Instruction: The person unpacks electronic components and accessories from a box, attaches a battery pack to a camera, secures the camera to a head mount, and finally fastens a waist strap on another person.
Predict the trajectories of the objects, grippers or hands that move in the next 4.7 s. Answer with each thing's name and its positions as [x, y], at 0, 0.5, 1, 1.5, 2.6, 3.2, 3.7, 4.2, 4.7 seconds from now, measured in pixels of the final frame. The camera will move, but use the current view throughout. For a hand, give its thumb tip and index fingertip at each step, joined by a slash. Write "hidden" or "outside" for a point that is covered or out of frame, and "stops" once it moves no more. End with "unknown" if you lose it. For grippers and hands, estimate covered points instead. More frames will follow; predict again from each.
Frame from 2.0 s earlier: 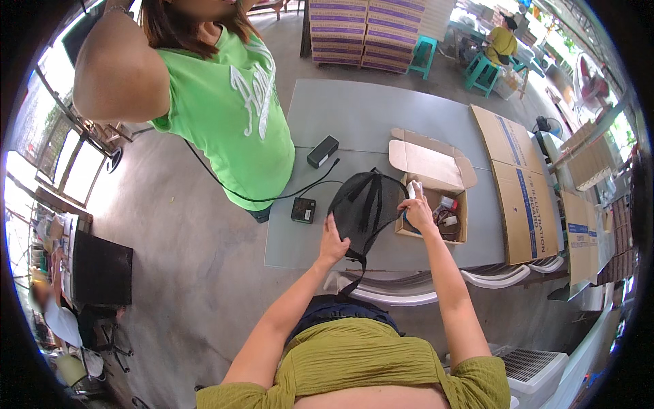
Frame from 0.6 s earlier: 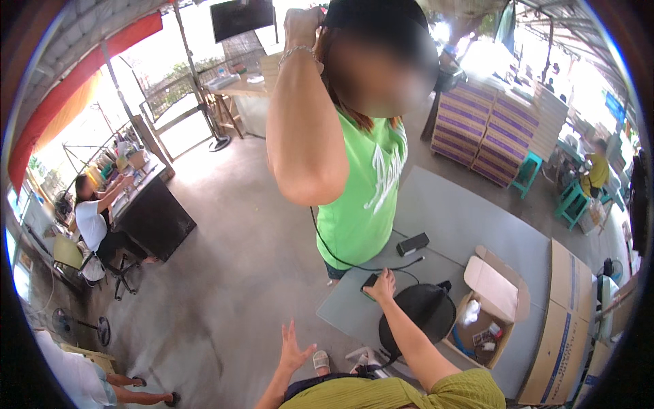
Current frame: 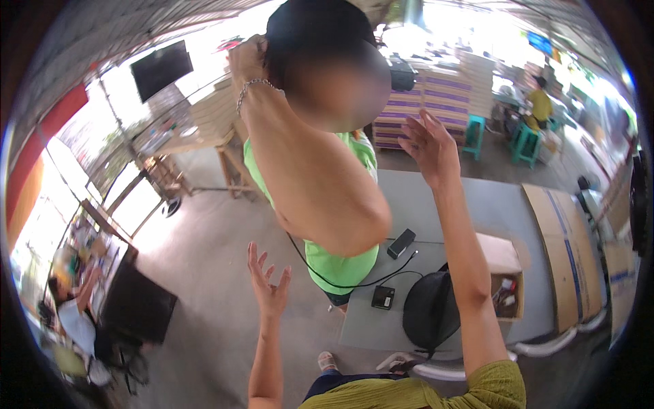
black camera lens cover: [402, 78] [402, 78] [402, 78] [412, 89] [446, 90] [424, 85] [420, 89] [408, 97] [408, 97]
left hand: [287, 272]/[252, 248] [247, 265]/[219, 240] [269, 269]/[241, 242] [259, 247]/[224, 221] [237, 151]/[194, 125] [268, 33]/[269, 32] [280, 45]/[279, 35] [269, 82]/[242, 61] [377, 142]/[356, 107]
right hand: [426, 121]/[419, 112] [421, 91]/[400, 101] [436, 82]/[402, 88] [434, 75]/[405, 80] [451, 70]/[431, 70] [433, 61]/[411, 69] [433, 67]/[412, 76] [443, 90]/[418, 100] [434, 92]/[428, 97]

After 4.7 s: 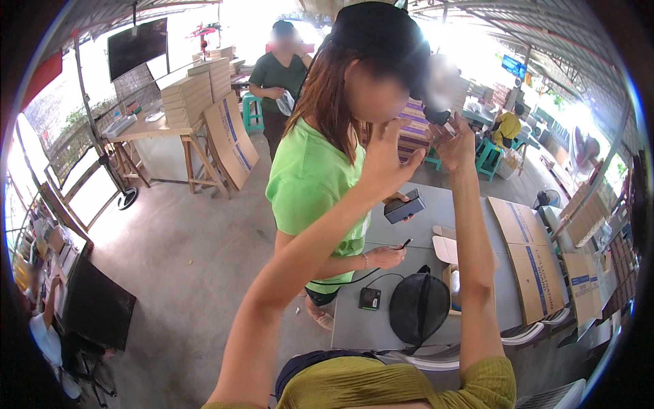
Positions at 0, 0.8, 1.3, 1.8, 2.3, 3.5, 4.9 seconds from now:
dark rectangular power bank: [405, 207] [405, 207] [405, 207] [405, 207] [405, 207] [405, 207] [437, 304]
black camera lens cover: [437, 116] [432, 108] [421, 105] [413, 124] [449, 191] [468, 294] [468, 294]
long black cable: [337, 283] [337, 283] [337, 283] [337, 283] [337, 283] [337, 283] [334, 307]
left hand: [419, 152]/[406, 117] [447, 121]/[420, 99] [442, 112]/[414, 99] [433, 128]/[407, 117] [462, 198]/[443, 179] [400, 282]/[396, 262] [368, 303]/[361, 301]
right hand: [456, 114]/[446, 116] [455, 116]/[432, 89] [450, 115]/[418, 89] [447, 108]/[422, 85] [475, 200]/[476, 154] [418, 259]/[428, 234] [438, 295]/[435, 298]

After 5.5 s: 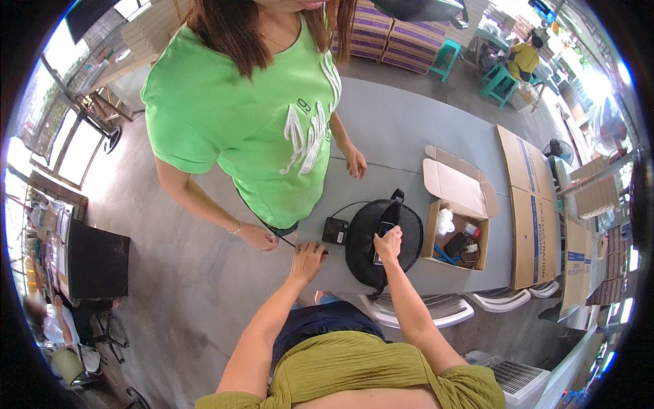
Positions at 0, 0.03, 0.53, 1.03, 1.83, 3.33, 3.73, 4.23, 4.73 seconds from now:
dark rectangular power bank: [384, 242] [383, 242] [372, 239] [372, 239] [374, 241] [345, 264] [347, 267] [344, 260] [348, 256]
small square black device with short lead: [335, 231] [335, 231] [335, 231] [335, 231] [379, 265] [387, 251] stops
left hand: [326, 255]/[323, 249] [326, 257]/[323, 251] [320, 267]/[313, 242] [323, 268]/[313, 234] [374, 248]/[374, 249] [352, 274]/[343, 246] [348, 275]/[341, 250] [340, 263]/[336, 242] [341, 262]/[341, 238]
right hand: [376, 235]/[395, 228] [375, 233]/[393, 226] [382, 221]/[389, 212] [341, 212]/[345, 207] [426, 232]/[437, 210] [379, 245]/[375, 240] [371, 257]/[370, 251] [365, 251]/[366, 245] [367, 249]/[368, 245]

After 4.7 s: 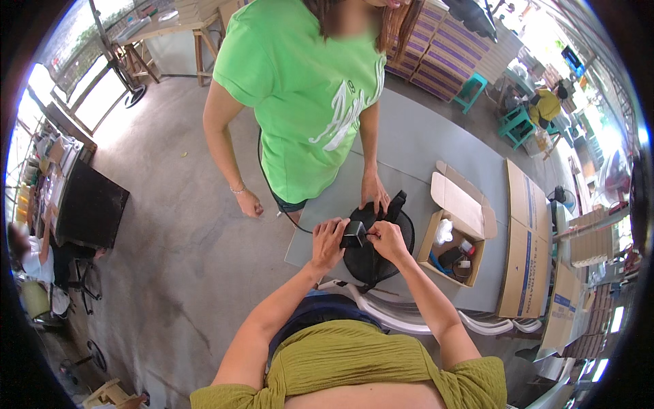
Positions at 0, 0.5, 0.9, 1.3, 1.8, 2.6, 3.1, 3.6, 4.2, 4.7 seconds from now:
dark rectangular power bank: [353, 235] [356, 230] [345, 245] [348, 245] [374, 222] [379, 242] [375, 239] [368, 236] stops
small square black device with short lead: [389, 242] [389, 242] [390, 247] [390, 244] [403, 241] [412, 247] [402, 238] [382, 233] [374, 233] [374, 239]
left hand: [343, 245]/[348, 220] [348, 244]/[348, 216] [356, 253]/[348, 234] [350, 229]/[354, 239] [378, 212]/[376, 218] [387, 236]/[366, 221] [380, 232]/[362, 224] [368, 229]/[364, 220] [327, 243]/[328, 227] [305, 243]/[311, 225]
right hand: [370, 237]/[371, 233] [389, 226]/[393, 216] [393, 260]/[389, 228] [391, 258]/[393, 229] [416, 244]/[398, 237] [422, 251]/[414, 245] [403, 238]/[399, 239] [369, 235]/[395, 237] [362, 239]/[392, 233] [360, 249]/[388, 240]

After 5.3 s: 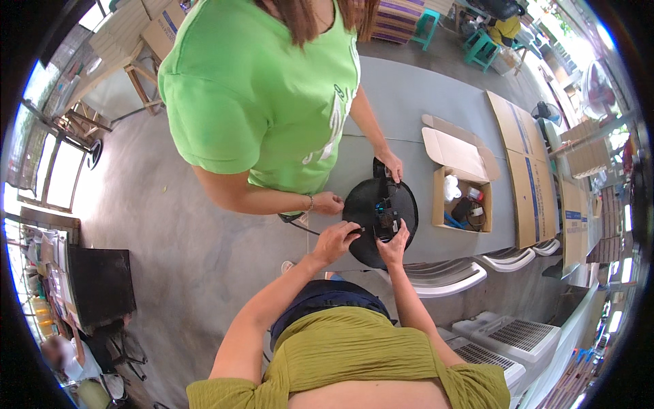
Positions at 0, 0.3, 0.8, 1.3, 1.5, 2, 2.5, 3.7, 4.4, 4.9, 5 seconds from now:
small square black device with short lead: [386, 224] [386, 224] [384, 224] [385, 221] [385, 219] [390, 222] [388, 212] stops
long black cable: [301, 227] [313, 227] [306, 232] [298, 240] [295, 243] [296, 245] [297, 243] stops
left hand: [357, 235]/[357, 229] [373, 224]/[371, 218] [367, 225]/[368, 219] [360, 234]/[359, 227] [360, 237]/[360, 231] [368, 237]/[366, 230] [375, 230]/[370, 228] [373, 229]/[366, 228] [371, 225]/[365, 225] stops
right hand: [378, 236]/[403, 218] [374, 234]/[401, 216] [383, 240]/[408, 222] [374, 231]/[404, 205] [374, 225]/[402, 197] [386, 207]/[387, 208] [391, 192]/[388, 198] [383, 195]/[397, 201] [380, 206]/[396, 197] stops

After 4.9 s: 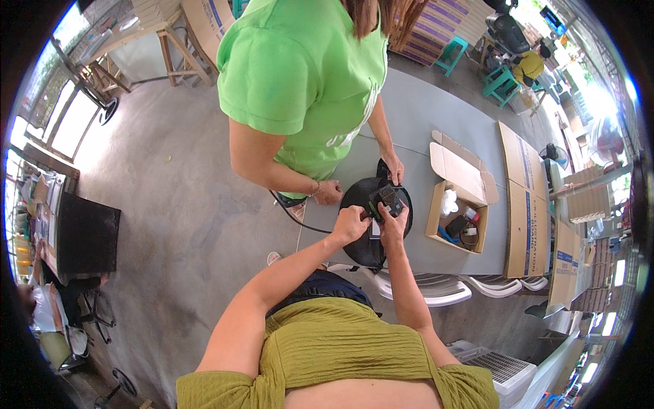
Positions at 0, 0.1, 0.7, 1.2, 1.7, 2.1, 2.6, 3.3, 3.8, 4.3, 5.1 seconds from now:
small square black device with short lead: [387, 202] [388, 203] [397, 215] [389, 214] [388, 210] [386, 207] [382, 209] [384, 209] [384, 209] [384, 209] hidden
long black cable: [298, 222] [300, 221] [313, 214] stops
left hand: [370, 218]/[365, 218] [370, 217]/[365, 219] [360, 224]/[368, 218] [352, 225]/[359, 222] [351, 240]/[361, 222] [356, 248]/[355, 241] [367, 255]/[364, 251] [377, 214]/[378, 203] [380, 201]/[384, 187] [377, 209]/[362, 209] [371, 221]/[366, 218]
right hand: [380, 204]/[396, 199] [380, 205]/[397, 199] [394, 217]/[406, 210] [387, 218]/[398, 209] [389, 210]/[397, 205] [389, 208]/[392, 201] [385, 212]/[388, 202] [406, 209]/[415, 200] [407, 201]/[409, 201] [402, 205]/[406, 201] [398, 208]/[401, 201]

